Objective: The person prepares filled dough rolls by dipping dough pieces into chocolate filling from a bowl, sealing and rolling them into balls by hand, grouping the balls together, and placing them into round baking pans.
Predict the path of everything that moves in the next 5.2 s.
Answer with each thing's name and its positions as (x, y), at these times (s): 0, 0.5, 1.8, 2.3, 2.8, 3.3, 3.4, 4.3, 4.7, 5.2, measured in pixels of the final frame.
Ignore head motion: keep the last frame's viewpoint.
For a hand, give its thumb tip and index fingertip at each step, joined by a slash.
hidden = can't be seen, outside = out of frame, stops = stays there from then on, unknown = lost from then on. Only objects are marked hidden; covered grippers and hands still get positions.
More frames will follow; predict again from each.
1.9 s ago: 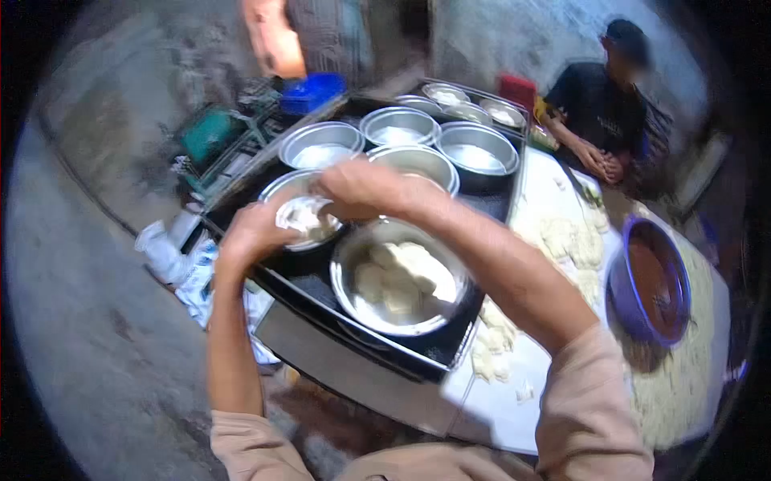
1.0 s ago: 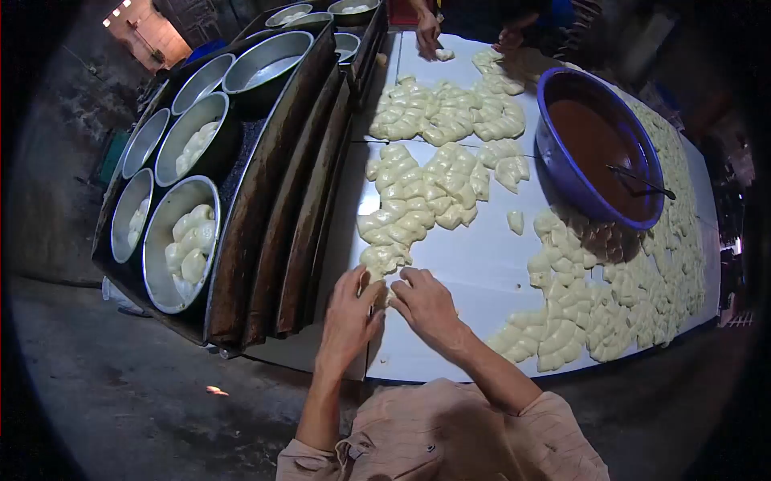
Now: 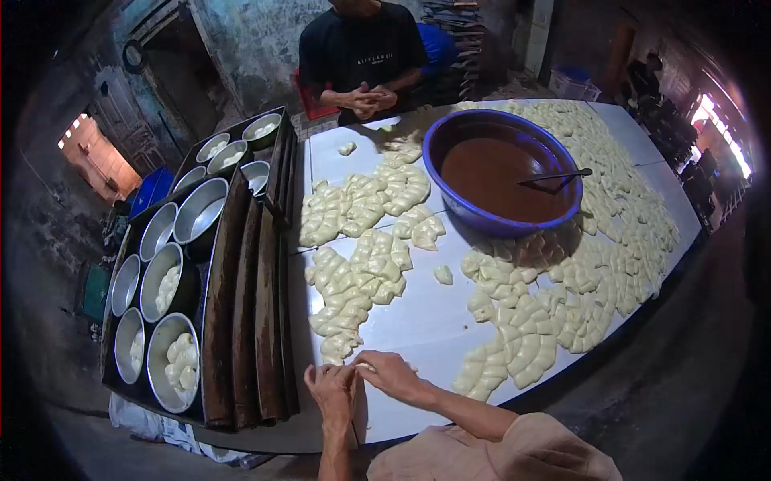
pale dough piece: (364, 366) (394, 337) (457, 315) (491, 276) (505, 281) (525, 279) (517, 276) (502, 217) (515, 216) (458, 279)
left hand: (354, 373)/(352, 368) (389, 367)/(374, 358) (489, 308)/(440, 274) (489, 282)/(488, 280) (506, 278)/(496, 270) (557, 275)/(516, 244) (552, 274)/(500, 241) (497, 320)/(486, 308) (511, 272)/(506, 267) (444, 284)/(444, 280)
right hand: (360, 368)/(359, 362) (401, 328)/(391, 325) (467, 303)/(454, 293) (503, 278)/(499, 265) (514, 284)/(515, 277) (543, 265)/(537, 258) (537, 258)/(531, 253) (513, 219)/(503, 215) (514, 193)/(509, 196) (476, 285)/(471, 259)

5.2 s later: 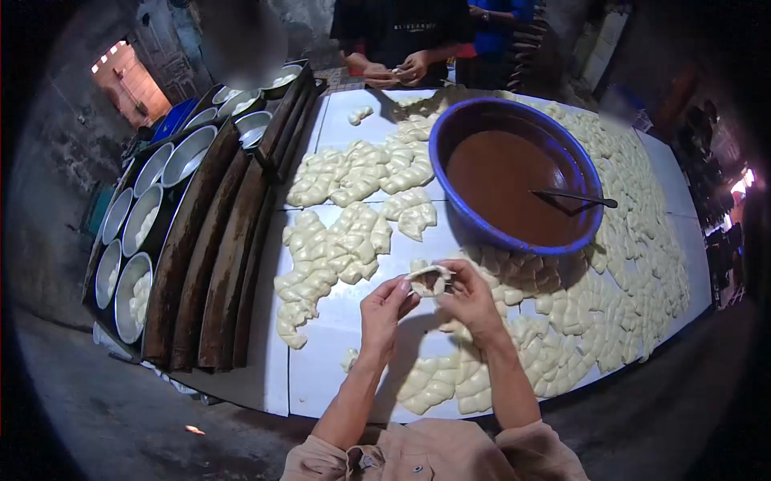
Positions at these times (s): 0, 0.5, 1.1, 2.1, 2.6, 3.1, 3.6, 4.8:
pale dough piece: (428, 281) (403, 302) (391, 316) (387, 328) stops
pale dough piece: hidden (286, 340) (286, 340) (266, 324) (288, 333) (304, 338) (337, 338) (539, 274)
left hand: (405, 284)/(410, 279) (395, 285)/(398, 281) (382, 315)/(391, 304) (279, 343)/(277, 319) (298, 341)/(292, 329) (304, 347)/(304, 333) (327, 365)/(302, 330) (460, 339)/(445, 294)
right hand: (437, 297)/(442, 266) (399, 297)/(396, 287) (384, 305)/(397, 302) (281, 342)/(284, 331) (294, 338)/(306, 333) (306, 342)/(308, 332) (342, 347)/(334, 323) (522, 257)/(514, 254)

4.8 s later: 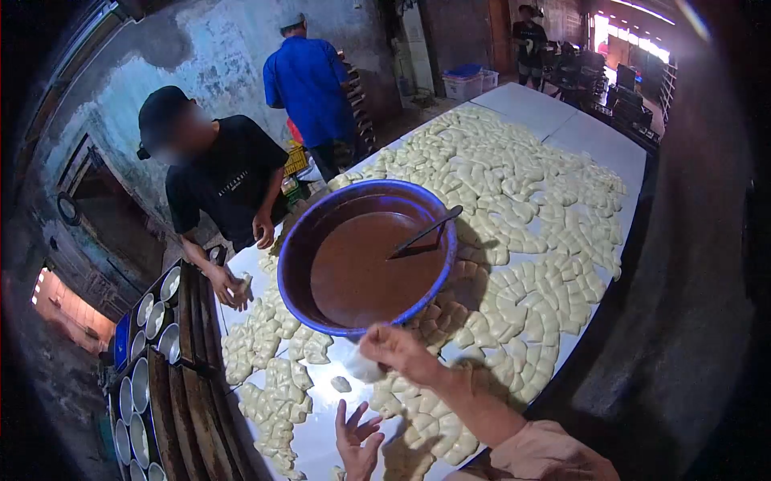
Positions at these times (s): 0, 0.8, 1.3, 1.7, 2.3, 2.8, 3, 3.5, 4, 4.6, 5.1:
pale dough piece: (365, 364) (373, 312) (350, 365) (333, 407) (310, 448) (306, 457) (303, 475) (319, 422) (332, 434) stops
left hand: (374, 428)/(343, 402) (372, 438)/(362, 427) (342, 382)/(358, 366) (319, 416)/(325, 408) (292, 444)/(297, 436) (303, 461)/(306, 454) (286, 472)/(298, 468) outside/(307, 479) outside (272, 476)/(260, 468) outside
right hand: (363, 349)/(359, 349) (368, 312)/(369, 308) (344, 338)/(343, 341) (340, 419)/(329, 396) (315, 457)/(299, 445) (297, 454)/(298, 450) (296, 480)/(287, 473) (313, 423)/(311, 417) (322, 433)/(324, 428) outside/(284, 473) (303, 413)/(307, 398)

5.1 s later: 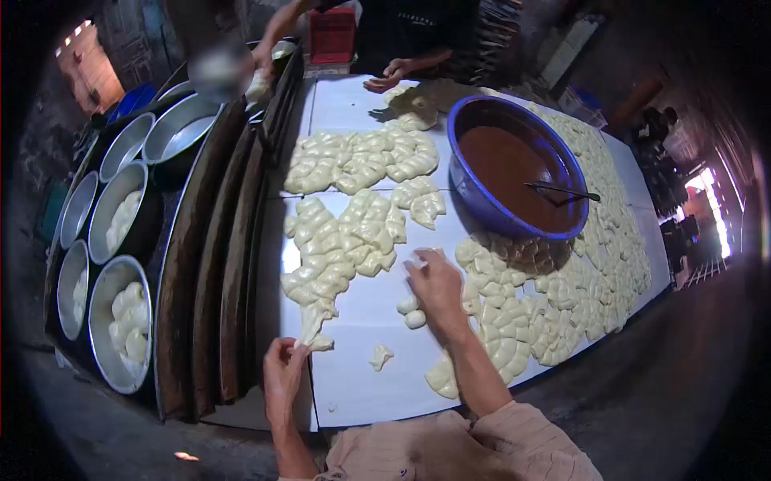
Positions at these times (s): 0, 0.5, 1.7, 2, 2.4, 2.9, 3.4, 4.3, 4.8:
small pale dough piece: (430, 255) (423, 284) (518, 207) (511, 212) (515, 240) (445, 270) (430, 284) (398, 317) (403, 325)
left hand: (306, 348)/(298, 347) (418, 302)/(401, 287) (491, 302)/(479, 281) (494, 311)/(483, 295) (518, 250)/(519, 246) (446, 278)/(437, 267) (434, 282)/(431, 275) (369, 316)/(365, 313) (402, 322)/(391, 311)
right hand: (408, 268)/(417, 254) (434, 284)/(426, 268) (534, 201)/(526, 200) (527, 209)/(520, 209) (539, 218)/(533, 215) (457, 286)/(458, 268) (441, 304)/(436, 282) (403, 318)/(395, 310) (419, 306)/(411, 297)

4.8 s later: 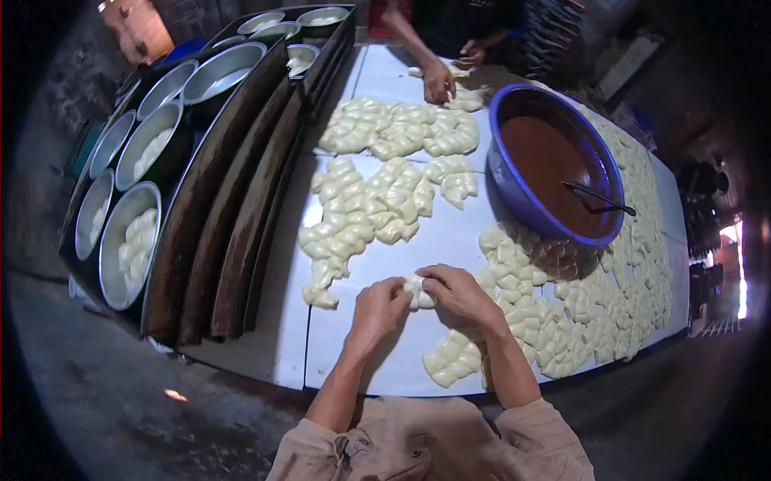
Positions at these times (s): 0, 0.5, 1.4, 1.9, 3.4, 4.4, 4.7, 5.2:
pale dough piece: (422, 198) (426, 186) (487, 259) (464, 271) (432, 291) (462, 285) (494, 278) (584, 209)
left hand: (410, 295)/(402, 282) (408, 228)/(396, 211) (453, 236)/(447, 204) (460, 279)/(452, 262) (433, 301)/(428, 285) (450, 268)/(424, 229) (509, 301)/(480, 240) (485, 268)/(471, 243)
right hand: (430, 281)/(425, 272) (418, 189)/(430, 184) (489, 255)/(487, 245) (464, 274)/(461, 267) (446, 295)/(435, 264) (465, 290)/(464, 278) (496, 287)/(484, 274) (585, 200)/(577, 195)

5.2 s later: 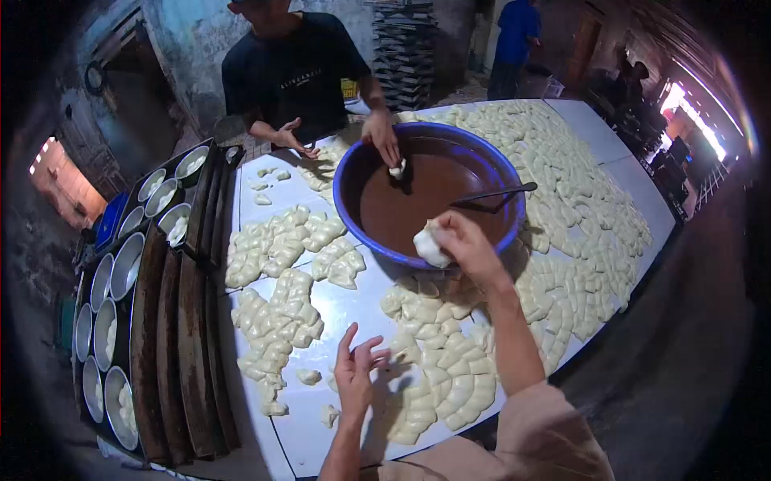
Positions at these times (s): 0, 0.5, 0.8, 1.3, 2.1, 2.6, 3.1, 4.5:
pale dough piece: (431, 245) (427, 245) (416, 275) (355, 328) (336, 348) (334, 372) (353, 368) (351, 366)
small dough lump: (308, 376) (308, 376) (308, 376) (308, 376) (308, 376) (308, 376) (308, 376) (324, 310)
left hand: (362, 347)/(352, 326) (366, 351)/(362, 337) (394, 311)/(407, 301) (346, 331)/(347, 321) (330, 347)/(335, 334) (324, 359)/(335, 354) (330, 382)/(325, 373) (303, 323)/(300, 305)
right hand: (433, 233)/(427, 230) (426, 245)/(429, 242) (417, 252)/(414, 252) (359, 347)/(354, 318) (336, 347)/(341, 339) (336, 376)/(332, 359) (348, 365)/(358, 365) (324, 302)/(327, 302)

